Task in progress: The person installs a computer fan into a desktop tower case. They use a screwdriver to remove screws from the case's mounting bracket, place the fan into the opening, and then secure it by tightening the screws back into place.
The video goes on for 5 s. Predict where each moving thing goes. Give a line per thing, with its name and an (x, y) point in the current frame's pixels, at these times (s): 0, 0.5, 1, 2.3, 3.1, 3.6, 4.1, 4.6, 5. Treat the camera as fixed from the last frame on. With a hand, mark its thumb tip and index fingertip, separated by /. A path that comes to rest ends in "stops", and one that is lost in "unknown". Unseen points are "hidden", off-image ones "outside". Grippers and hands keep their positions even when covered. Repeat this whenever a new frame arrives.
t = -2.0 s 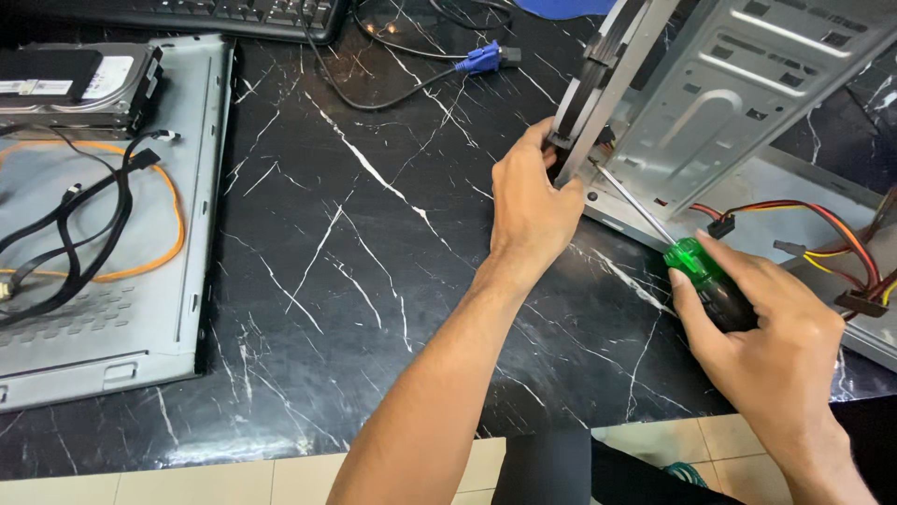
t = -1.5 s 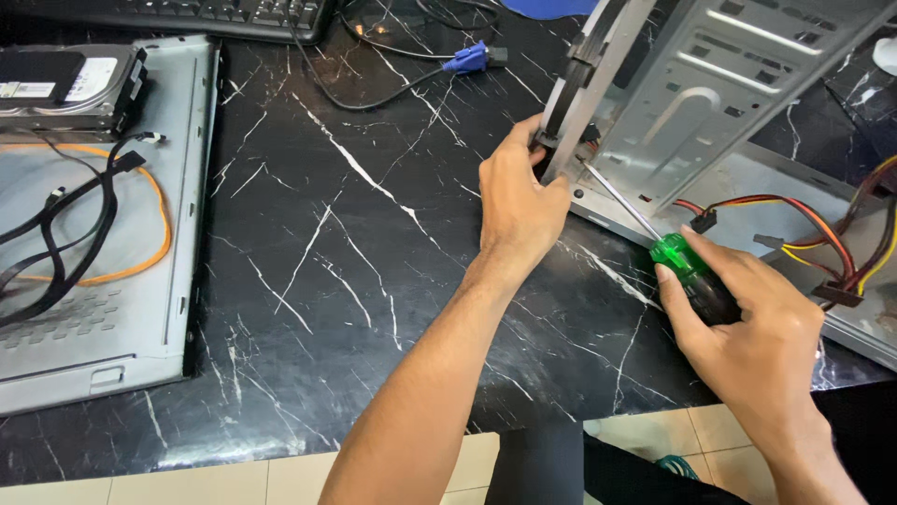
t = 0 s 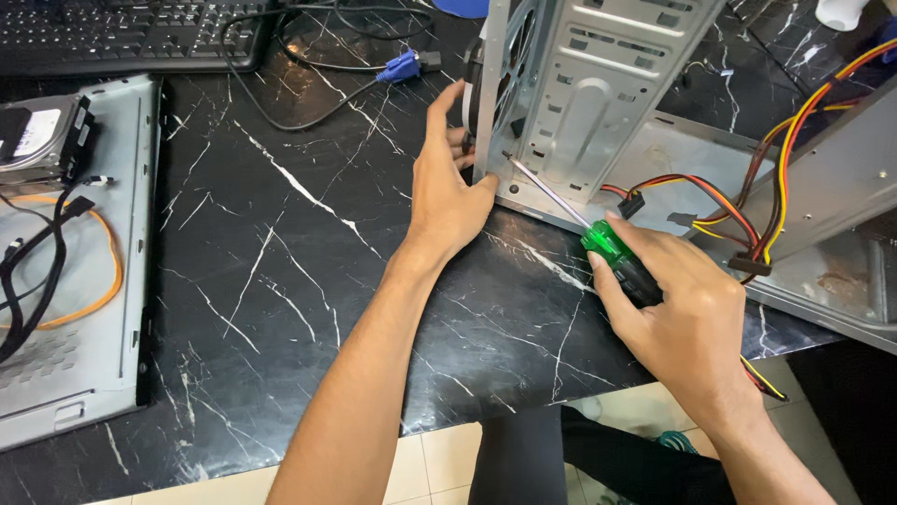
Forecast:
green and black screwdriver: (603, 241) (603, 239) (604, 241) (602, 236) (603, 236) (600, 235) (592, 230) stops
left hand: (496, 181)/(463, 88) (484, 185)/(489, 126) (491, 183)/(477, 147) (491, 184)/(475, 154) (495, 183)/(477, 147) stops

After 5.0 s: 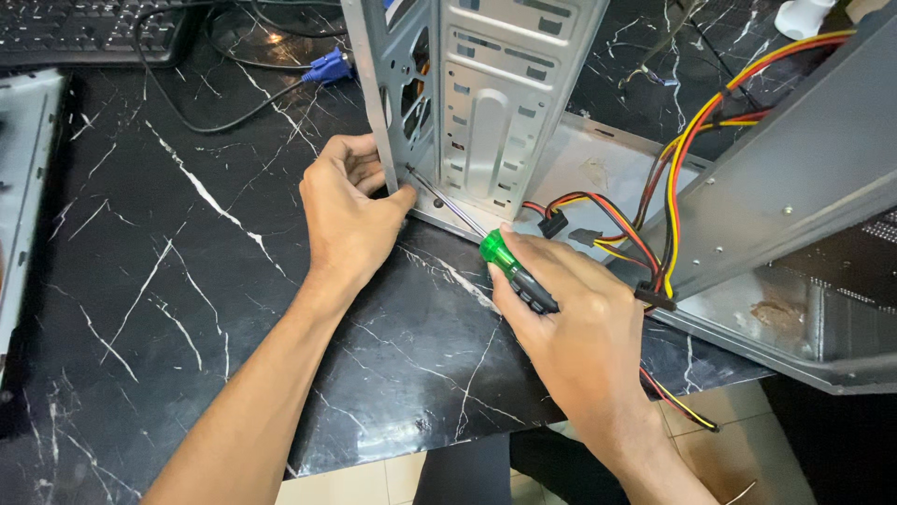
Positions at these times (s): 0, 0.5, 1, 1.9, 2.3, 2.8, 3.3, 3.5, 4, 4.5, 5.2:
green and black screwdriver: (498, 250) (495, 255) (499, 242) (499, 235) (507, 244) (511, 233) (507, 227) (507, 224) (499, 218) (509, 226) (511, 228)
right hand: (499, 272)/(503, 242) (508, 307)/(526, 267) (495, 266)/(535, 276) (502, 270)/(542, 239) (512, 276)/(531, 264) (524, 265)/(553, 239) (487, 260)/(542, 220) (509, 258)/(531, 215) (525, 253)/(511, 213) (505, 244)/(525, 231) (502, 266)/(519, 258)

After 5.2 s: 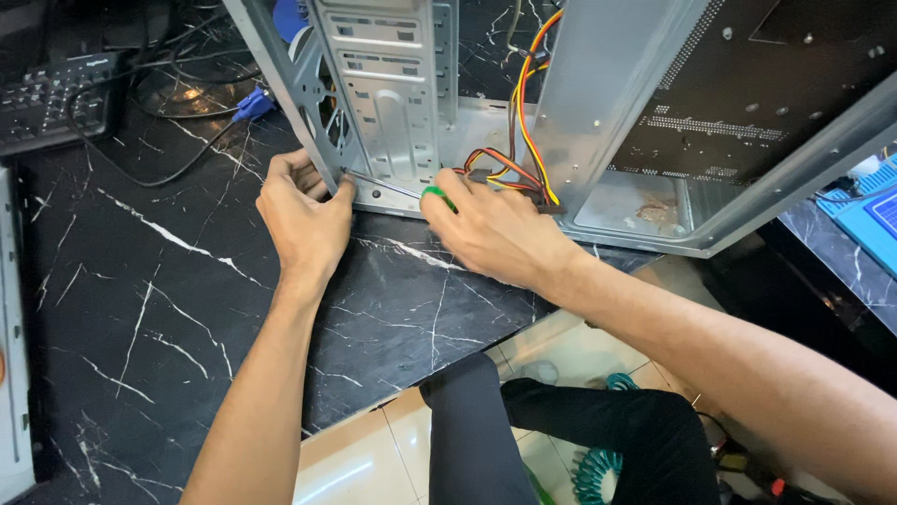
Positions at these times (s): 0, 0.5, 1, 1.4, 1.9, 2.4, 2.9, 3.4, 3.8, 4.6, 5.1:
green and black screwdriver: (435, 198) (428, 199) (432, 198) (435, 194) (426, 200) (426, 193) (427, 203) (426, 199) (425, 215) (433, 208) (435, 217)
right hand: (436, 230)/(447, 220) (414, 220)/(446, 196) (448, 204)/(429, 181) (431, 219)/(429, 195) (442, 211)/(444, 202) (408, 200)/(452, 203) (450, 207)/(450, 190) (446, 218)/(441, 189) (426, 229)/(443, 205) (422, 220)/(446, 216) (426, 223)/(426, 218)

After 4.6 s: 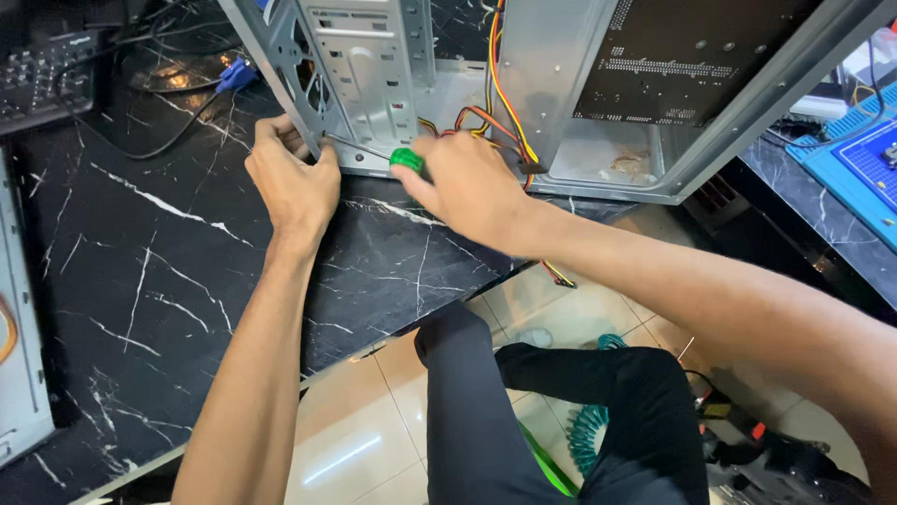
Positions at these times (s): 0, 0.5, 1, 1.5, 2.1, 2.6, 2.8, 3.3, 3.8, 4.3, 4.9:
green and black screwdriver: (406, 161) (400, 166) (432, 196) (434, 224) (378, 228) (282, 219) (194, 252) (188, 325) (112, 327) stops
grey metal computer tower case: (540, 81) (540, 81) (540, 81) (540, 81) (540, 81) (540, 81) (540, 81) (540, 81) (540, 81) (526, 27) (519, 33)
left hand: (330, 147)/(300, 124) (330, 148)/(301, 129) (327, 142)/(299, 134) (325, 137)/(283, 111) (330, 154)/(252, 81) (296, 228)/(271, 196) (222, 225)/(239, 231) (144, 278)/(129, 277) (442, 206)/(319, 173) (706, 184)/(605, 160) (786, 218)/(600, 175)
right hand: (401, 180)/(426, 178) (405, 181)/(404, 176) (434, 219)/(442, 211) (444, 247)/(448, 228) (397, 248)/(395, 224) (312, 230)/(314, 223) (220, 299)/(213, 286) (284, 427)/(251, 348) outside outside outside

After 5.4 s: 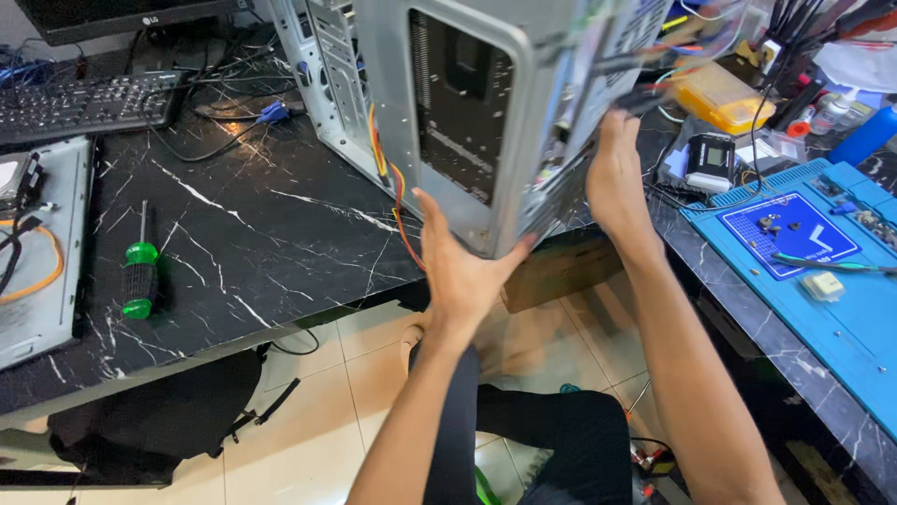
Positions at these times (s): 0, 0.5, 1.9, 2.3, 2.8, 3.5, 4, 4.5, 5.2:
grey metal computer tower case: (455, 105) (426, 121) (307, 79) (285, 62) (297, 73) (332, 60) (351, 80) stops
black case fan with white ring: hidden hidden (438, 47) hidden hidden (511, 135) stops
black fan cable with connector: hidden hidden hidden hidden hidden (561, 126) (561, 126) (558, 132) (593, 52)
left hand: (537, 253)/(415, 194) (409, 272)/(310, 214) (410, 262)/(310, 229) (327, 252)/(242, 201) (267, 212)/(213, 145) (235, 138)/(202, 149) (259, 145)/(220, 141) (451, 189)/(450, 167) (580, 204)/(547, 162)
right hand: (614, 120)/(597, 123) (499, 192)/(509, 186) (463, 79)/(482, 28) (473, 87)/(489, 78) (494, 123)/(505, 104) (481, 195)/(511, 184) (578, 134)/(579, 129) (547, 134)/(564, 131) (589, 48)/(585, 52)

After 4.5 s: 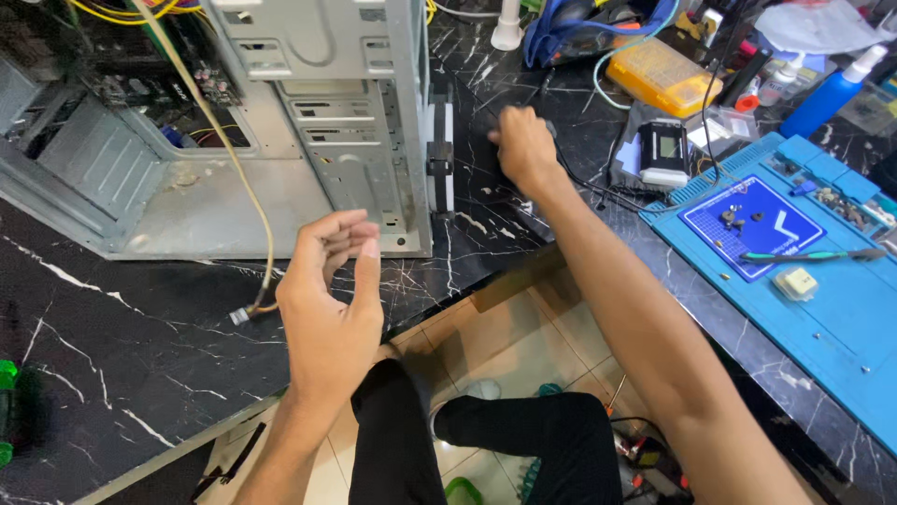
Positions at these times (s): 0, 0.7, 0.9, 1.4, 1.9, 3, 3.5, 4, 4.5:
black case fan with white ring: (442, 154) (442, 154) (442, 154) (441, 150) (449, 174) (456, 153) stops
black fan cable with connector: (496, 133) (521, 45) (506, 72) (512, 43) (498, 151) (512, 173) (509, 177) (521, 167) (517, 56)
left hand: (366, 251)/(360, 221) (531, 219)/(488, 173) (521, 195)/(479, 150) (524, 179)/(476, 143) (526, 256)/(508, 225) (493, 279)/(503, 235) (457, 225)/(386, 231) (448, 194)/(393, 177) (539, 200)/(549, 198)
right hand: (484, 136)/(503, 130) (515, 40)/(511, 43) (504, 67)/(500, 74) (522, 53)/(517, 45) (507, 167)/(517, 150) (518, 190)/(518, 170) (512, 195)/(509, 179) (519, 184)/(516, 168) (512, 71)/(502, 42)

